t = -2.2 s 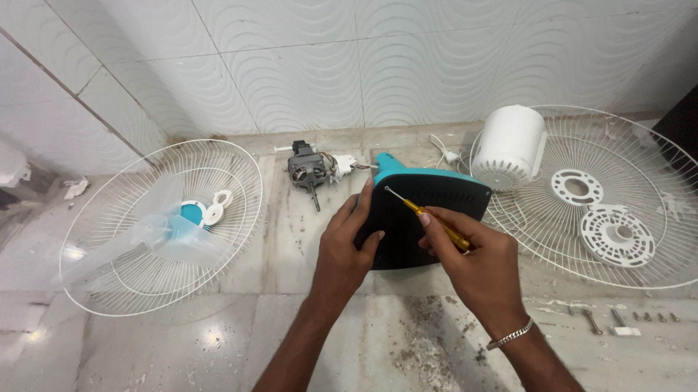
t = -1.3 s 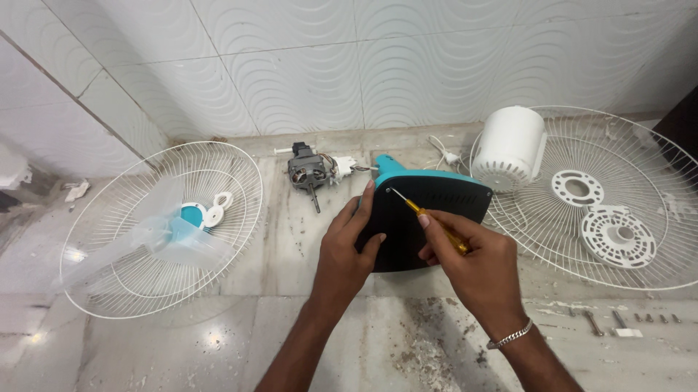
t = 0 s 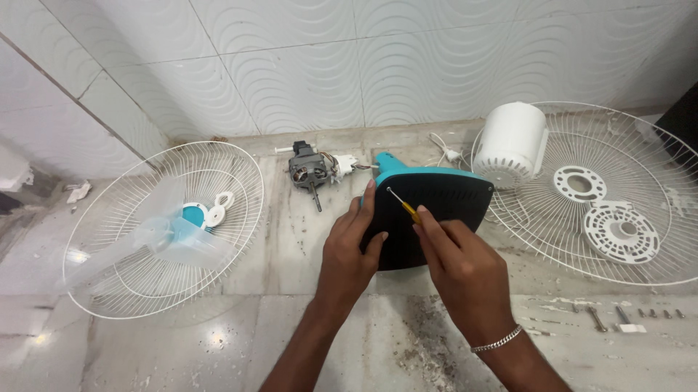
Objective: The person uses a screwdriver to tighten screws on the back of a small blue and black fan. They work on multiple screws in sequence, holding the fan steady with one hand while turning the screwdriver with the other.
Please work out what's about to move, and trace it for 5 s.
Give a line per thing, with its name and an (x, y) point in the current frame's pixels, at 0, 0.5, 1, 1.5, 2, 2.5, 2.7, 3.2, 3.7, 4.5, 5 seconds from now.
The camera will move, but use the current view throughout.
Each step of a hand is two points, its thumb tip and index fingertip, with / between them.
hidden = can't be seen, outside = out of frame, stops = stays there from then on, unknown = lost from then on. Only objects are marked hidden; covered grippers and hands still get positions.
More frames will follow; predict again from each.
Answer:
yellow-handled screwdriver: (419, 219) (443, 213) (435, 220) (427, 212) (435, 219) (422, 218) (422, 213) (434, 218) stops
right hand: (420, 234)/(421, 208) (438, 218)/(444, 201) (429, 225)/(432, 205) (429, 225)/(426, 202) (429, 224)/(433, 207) (423, 231)/(424, 206) (432, 228)/(422, 200) (429, 223)/(433, 205) stops

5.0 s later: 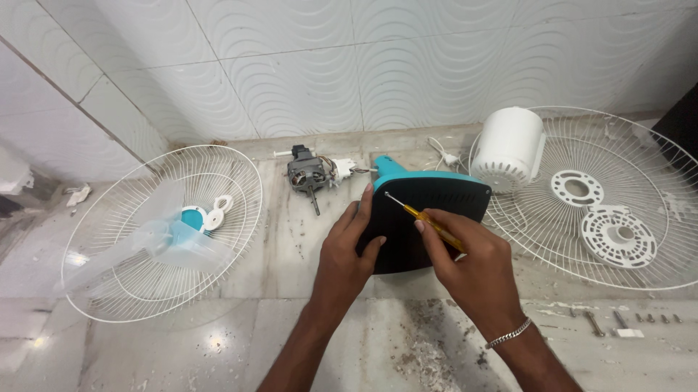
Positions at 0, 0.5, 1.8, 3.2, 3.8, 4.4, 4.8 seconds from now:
yellow-handled screwdriver: (429, 224) (429, 216) (439, 216) (436, 221) (429, 227) (422, 219) (451, 199)
right hand: (422, 229)/(426, 212) (427, 228)/(427, 204) (430, 222)/(436, 204) (429, 223)/(435, 209) (422, 229)/(428, 217) (422, 230)/(426, 210) (450, 214)/(454, 193)

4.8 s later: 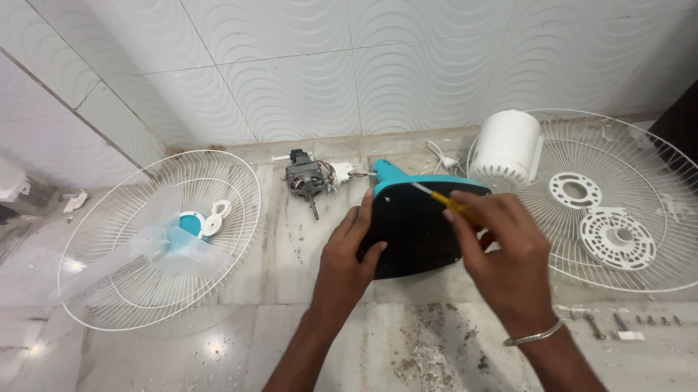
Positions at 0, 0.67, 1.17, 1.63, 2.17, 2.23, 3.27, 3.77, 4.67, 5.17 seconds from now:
yellow-handled screwdriver: (449, 204) (489, 292) (481, 335) (475, 335) hidden hidden hidden (476, 329) (417, 233) (421, 236)
left hand: (386, 245)/(369, 188) (379, 246)/(364, 186) (378, 245)/(363, 187) (378, 243)/(365, 185) (371, 244)/(366, 186) (371, 244)/(367, 187) (373, 246)/(366, 185) (371, 239)/(362, 186) (375, 238)/(365, 190) (378, 237)/(367, 188)
right hand: (449, 218)/(452, 197) (489, 298)/(499, 297) (472, 320)/(487, 317) (440, 250)/(451, 242) (381, 199)/(393, 205) (382, 200)/(392, 206) (390, 219)/(402, 209) (471, 337)/(492, 325) (417, 238)/(415, 223) (414, 235)/(414, 224)

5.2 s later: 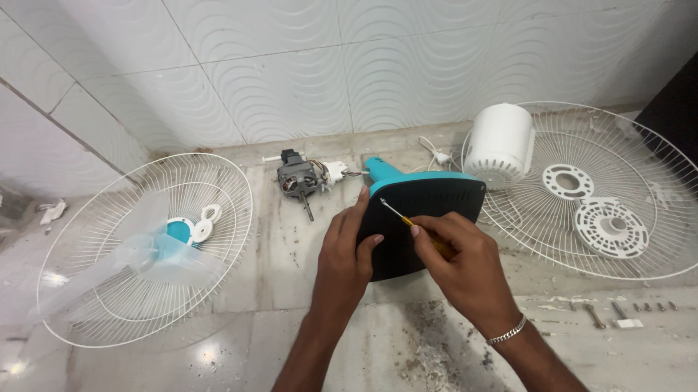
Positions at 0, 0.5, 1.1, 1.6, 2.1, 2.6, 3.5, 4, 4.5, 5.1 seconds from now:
yellow-handled screwdriver: (422, 232) (412, 219) (506, 282) (485, 315) hidden hidden (483, 313) stops
small silver screw: (383, 201) (384, 200) (381, 201) (381, 201) (381, 201) (381, 202) (522, 247) (589, 281) (568, 301) (563, 303)
right hand: (415, 232)/(414, 221) (420, 235)/(413, 214) (492, 278)/(503, 273) (475, 306)/(488, 299) (392, 212)/(400, 208) (381, 203)/(388, 203) (527, 260)/(529, 251) (592, 291)/(596, 285) (572, 309)/(574, 303) (566, 307)/(573, 305)

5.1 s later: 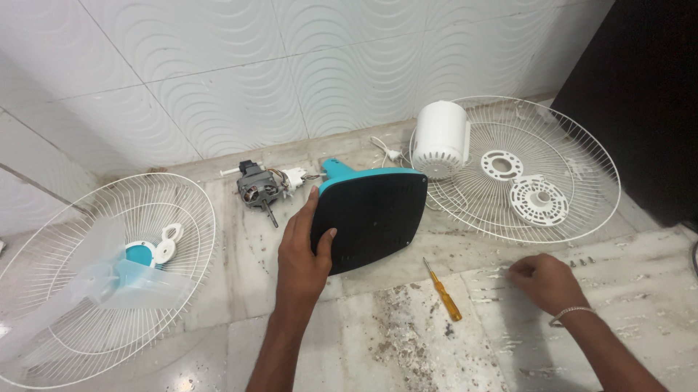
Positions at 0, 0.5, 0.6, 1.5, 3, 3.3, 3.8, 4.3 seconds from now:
yellow-handled screwdriver: (443, 292) (443, 292) (443, 292) (443, 292) (438, 283) (442, 252) (428, 213) (417, 220)
blue and black fan base: (366, 215) (366, 214) (366, 214) (368, 215) (356, 224) (353, 225) (356, 242) (350, 235)
left hand: (332, 230)/(314, 186) (332, 231)/(314, 186) (332, 229)/(314, 185) (334, 231)/(315, 186) (323, 231)/(290, 189) (308, 231)/(302, 201) (306, 247)/(304, 217) (379, 244)/(362, 187)
right hand: (512, 275)/(517, 272) (517, 276)/(524, 272) (517, 275)/(525, 272) (504, 279)/(513, 275) (442, 292)/(443, 283) (442, 261)/(443, 251) (433, 218)/(431, 207) (420, 224)/(417, 211)

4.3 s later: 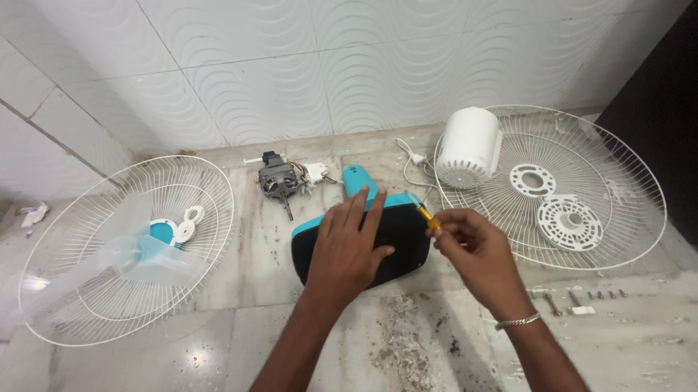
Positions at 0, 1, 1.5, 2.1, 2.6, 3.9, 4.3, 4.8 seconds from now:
yellow-handled screwdriver: (436, 228) (430, 227) (418, 224) (412, 227) (411, 226) (415, 216) (405, 219) (405, 221)
blue and black fan base: (365, 237) (379, 246) (374, 252) (382, 252) stops
left hand: (394, 249)/(382, 189) (357, 225)/(336, 200) (357, 235)/(349, 187) (372, 245)/(355, 187) (370, 245)/(355, 185) (372, 244)/(349, 183) stops
right hand: (439, 234)/(437, 219) (426, 233)/(421, 215) (411, 236)/(414, 213) (405, 234)/(409, 213) (407, 232)/(410, 211) (411, 223)/(413, 206) (404, 227)/(405, 212) (403, 228)/(405, 213)

